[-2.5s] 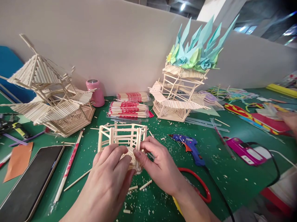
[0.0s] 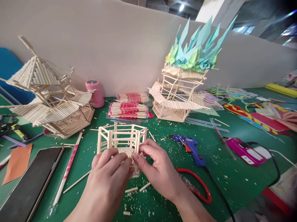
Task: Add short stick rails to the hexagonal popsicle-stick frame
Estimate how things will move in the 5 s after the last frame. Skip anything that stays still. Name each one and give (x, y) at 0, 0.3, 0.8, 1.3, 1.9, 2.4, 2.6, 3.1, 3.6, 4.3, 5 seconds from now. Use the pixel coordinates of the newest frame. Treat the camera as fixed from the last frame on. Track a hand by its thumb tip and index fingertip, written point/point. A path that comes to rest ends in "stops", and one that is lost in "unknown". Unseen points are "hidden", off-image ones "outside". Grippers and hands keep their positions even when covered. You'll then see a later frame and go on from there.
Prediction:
hexagonal wooden stick frame: (122, 145) (122, 150) (121, 152) (121, 152) (120, 146) (119, 145) (119, 144) (119, 145) stops
left hand: (126, 167)/(134, 166) (111, 173)/(108, 157) (116, 166)/(112, 174) (119, 169)/(115, 178) (121, 157)/(123, 162) (119, 151)/(118, 164) (119, 151)/(118, 163) (120, 153)/(123, 161) (120, 153)/(120, 166) (119, 150)/(121, 165) (122, 152)/(118, 167)
right hand: (135, 153)/(136, 162) (136, 151)/(138, 161) (137, 150)/(138, 159) (138, 150)/(139, 160) (126, 157)/(123, 158) (124, 151)/(127, 160) (124, 151)/(128, 161) (127, 152)/(129, 162) (129, 153)/(129, 163) (146, 145)/(143, 143) (140, 145)/(136, 143)

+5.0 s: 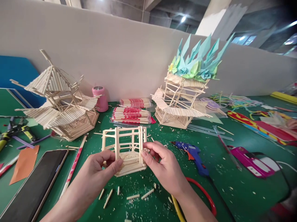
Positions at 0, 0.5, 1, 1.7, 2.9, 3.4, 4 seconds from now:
hexagonal wooden stick frame: (125, 151) (125, 145) (126, 146) (124, 148) (125, 150) (125, 150) (126, 153)
left hand: (126, 157)/(122, 172) (117, 150)/(115, 157) (117, 151)/(115, 158) (123, 151)/(120, 168) (123, 153)/(117, 171) (122, 155)/(121, 170) (124, 158)/(119, 174)
right hand: (143, 151)/(140, 148) (153, 146)/(144, 142) (146, 154)/(140, 147) (129, 157)/(132, 167) (131, 157)/(132, 169) (131, 157)/(133, 169) (152, 146)/(149, 146)

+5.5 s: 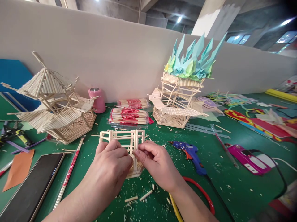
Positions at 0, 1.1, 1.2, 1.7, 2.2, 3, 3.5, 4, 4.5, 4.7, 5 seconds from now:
hexagonal wooden stick frame: (123, 151) (123, 151) (123, 150) (123, 151) (123, 151) (112, 151) (104, 146) (111, 147) (124, 156) (123, 158) (120, 163)
left hand: (130, 162)/(125, 174) (130, 160)/(131, 171) (129, 160)/(131, 171) (129, 160)/(132, 169) (114, 163)/(116, 149) (93, 154)/(95, 154) (80, 157)/(87, 154) (92, 154)/(95, 154) (112, 160)/(122, 168) (119, 164)/(122, 175) (122, 172)/(125, 176)
right hand: (135, 150)/(138, 160) (135, 150)/(138, 161) (135, 150)/(138, 161) (134, 150)/(137, 161) (135, 146)/(139, 156) (122, 143)/(134, 161) (147, 142)/(139, 144) (143, 149)/(137, 145) (140, 152)/(138, 157) (139, 152)/(137, 157) (137, 161)/(134, 158)

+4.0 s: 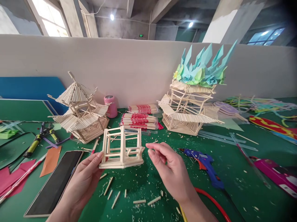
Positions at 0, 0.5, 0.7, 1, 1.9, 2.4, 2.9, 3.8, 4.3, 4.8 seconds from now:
hexagonal wooden stick frame: (122, 148) (134, 156) (133, 157) (130, 162) (129, 164) (129, 161) (131, 160) (130, 160) (130, 160) (131, 157)
thin wooden stick: (95, 182) (95, 182) (95, 182) (95, 182) (95, 182) (95, 182) (106, 197) outside (126, 202) (119, 198)
left hand: (107, 152)/(109, 153) (124, 158)/(132, 167) (129, 162)/(132, 173) (132, 170)/(134, 175) (128, 171)/(134, 174) (123, 175)/(132, 176) (114, 174)/(117, 169) (121, 221)/outside (125, 198)/(125, 208) (116, 193)/(119, 201)
right hand: (151, 151)/(145, 147) (148, 154)/(146, 159) (147, 154)/(145, 159) (145, 162)/(143, 160) (144, 168)/(142, 165) (143, 171)/(141, 165) (143, 176)/(140, 172) (139, 217)/(133, 207) (150, 182)/(149, 175) (142, 164)/(142, 172)

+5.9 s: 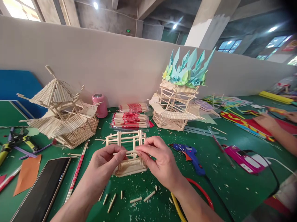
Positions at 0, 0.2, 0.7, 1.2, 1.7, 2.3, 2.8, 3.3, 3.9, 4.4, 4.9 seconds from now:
hexagonal wooden stick frame: (127, 154) (126, 153) (126, 150) (126, 151) (126, 151) (126, 151) (127, 152) (129, 153) (129, 154) (128, 155) (127, 161)
thin wooden stick: (127, 152) (126, 152) (126, 149) (125, 150) (125, 152) (125, 152) (125, 153) (121, 155) (121, 155) (115, 159) (109, 164)
left hand: (126, 148)/(126, 157) (119, 142)/(127, 150) (119, 153)/(119, 151) (119, 153)/(119, 154) (118, 156)/(119, 156) (117, 156)/(118, 157) (118, 157)/(117, 156) (111, 157)/(110, 156) (110, 157)/(109, 157) unknown
right hand: (141, 151)/(134, 150) (138, 151)/(132, 149) (138, 148)/(133, 148) (144, 146)/(139, 137) (145, 147)/(139, 136) (144, 147)/(139, 136) (148, 145)/(139, 136) (149, 147)/(139, 137) (149, 148)/(139, 138) (149, 148)/(138, 139) (144, 156)/(131, 146)

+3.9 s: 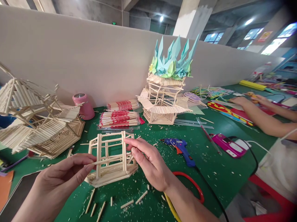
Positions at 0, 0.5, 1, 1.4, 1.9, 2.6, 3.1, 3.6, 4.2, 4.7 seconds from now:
hexagonal wooden stick frame: (111, 159) (110, 161) (107, 170) (105, 171) (103, 170) (104, 171) (104, 172) (104, 172) (108, 169) (110, 168)
thin wooden stick: (105, 160) (99, 166) (91, 173) (89, 173) (95, 172) (99, 173) (99, 175) (103, 175) (104, 170) (107, 169)
right hand: (134, 150)/(123, 139) (133, 150)/(120, 141) (126, 161)/(111, 151) (123, 163)/(107, 151) (126, 160)/(111, 150) (123, 165)/(112, 156) (124, 166)/(116, 167) (126, 161)/(124, 157) (125, 155)/(125, 146) (127, 153)/(126, 146)

